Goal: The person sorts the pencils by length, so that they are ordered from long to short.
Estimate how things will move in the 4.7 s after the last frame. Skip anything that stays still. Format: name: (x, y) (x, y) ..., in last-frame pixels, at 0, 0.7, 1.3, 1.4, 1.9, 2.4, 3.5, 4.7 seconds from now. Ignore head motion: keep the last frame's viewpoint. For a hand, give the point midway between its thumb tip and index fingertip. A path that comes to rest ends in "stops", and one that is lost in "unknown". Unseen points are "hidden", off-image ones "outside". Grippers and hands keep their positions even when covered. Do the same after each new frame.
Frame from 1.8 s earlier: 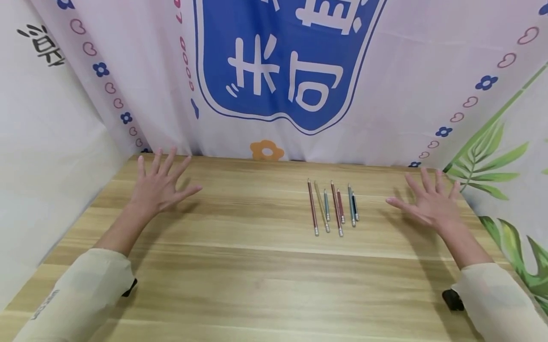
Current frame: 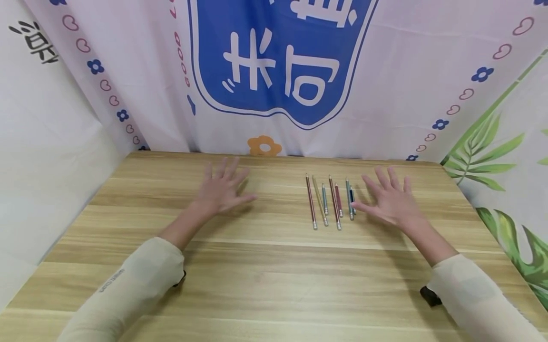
long red pencil: (311, 201) (311, 201) (311, 201) (311, 201) (311, 201) (302, 197) (277, 190) (238, 184)
left hand: (245, 181) (273, 191) (297, 200) (298, 204) (303, 209) (294, 207) (268, 200) (227, 195)
right hand: (351, 188) (343, 193) (342, 198) (341, 199) (337, 202) (330, 208) (329, 216) (329, 215)

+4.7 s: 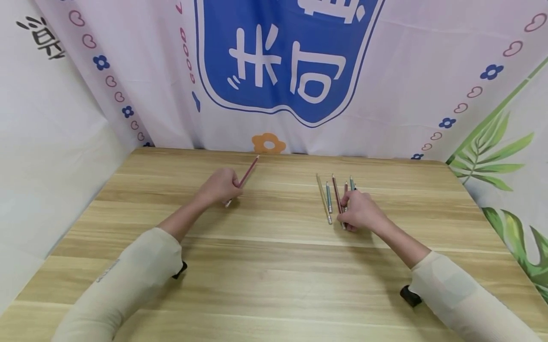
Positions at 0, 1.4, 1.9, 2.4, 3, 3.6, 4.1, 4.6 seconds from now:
long red pencil: (242, 181) (198, 186) (181, 192) (175, 194) stops
long red pencil: (338, 200) (337, 197) (335, 196) (334, 196) (333, 196) (331, 195) (329, 194) (321, 193)
left hand: (232, 193) (189, 195) (173, 200) (167, 199) (168, 196) (167, 198) (169, 196) (171, 193)
right hand: (333, 214) (330, 205) (327, 204) (326, 204) (325, 205) (324, 204) (323, 203) (317, 201)

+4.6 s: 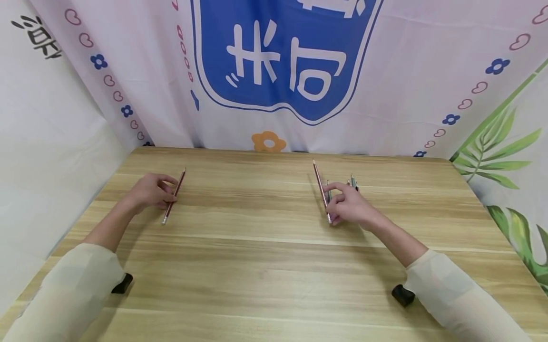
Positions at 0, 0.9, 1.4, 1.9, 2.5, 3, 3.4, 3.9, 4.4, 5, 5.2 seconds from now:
long red pencil: (322, 192) (305, 192) (298, 192) (292, 189) (283, 188) (269, 185) (263, 187) (256, 188) (250, 188) (244, 191) (241, 192)
right hand: (317, 201) (303, 199) (296, 199) (290, 198) (278, 197) (265, 196) (258, 199) (252, 198) (246, 199) (239, 201) (236, 201)

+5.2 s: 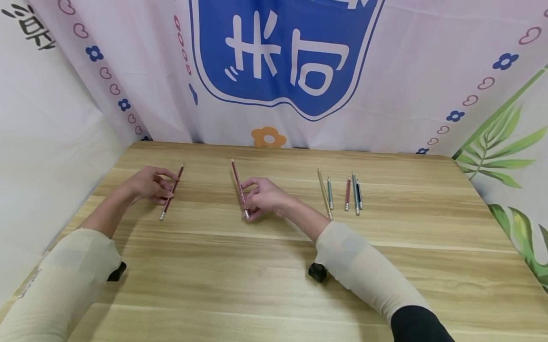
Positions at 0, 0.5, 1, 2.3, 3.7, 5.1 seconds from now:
long red pencil: (240, 189) (230, 190) (222, 194) (205, 192) (190, 191) (188, 190)
right hand: (235, 198) (225, 197) (216, 201) (198, 198) (182, 196) (177, 195)

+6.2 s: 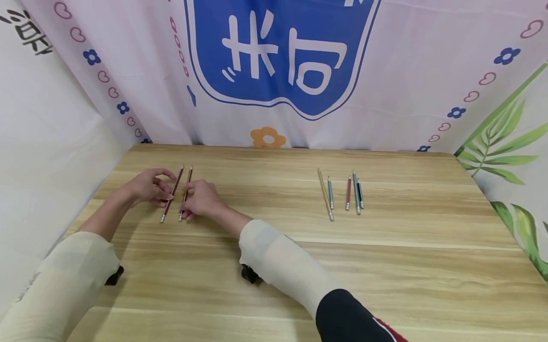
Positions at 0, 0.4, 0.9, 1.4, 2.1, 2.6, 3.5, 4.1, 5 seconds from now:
left hand: (167, 188) (167, 188) (168, 188) (168, 188) (167, 187) (184, 177) (222, 178) (249, 182) (287, 187)
right hand: (173, 198) (175, 198) (193, 201) (221, 198) (265, 188) (282, 189) (304, 192) (315, 191) (328, 190)

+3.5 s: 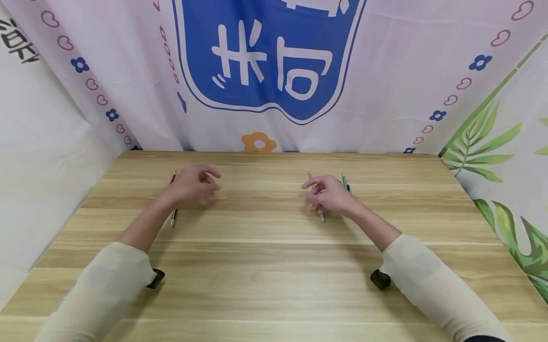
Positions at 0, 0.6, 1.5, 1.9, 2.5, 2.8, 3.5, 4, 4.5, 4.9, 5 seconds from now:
yellow pencil: (317, 197) (317, 197) (317, 197) (317, 197) (317, 197) (316, 197) (304, 197) (295, 196) (291, 197) (283, 197) (282, 198)
left hand: (214, 183) (241, 186) (279, 190) (291, 188) (303, 186) (304, 185) (298, 189) (292, 189) (290, 188) (283, 185) (282, 185)
right hand: (296, 194) (306, 193) (319, 192) (325, 192) (337, 187) (340, 186) (339, 187) (339, 187) (336, 189) stops

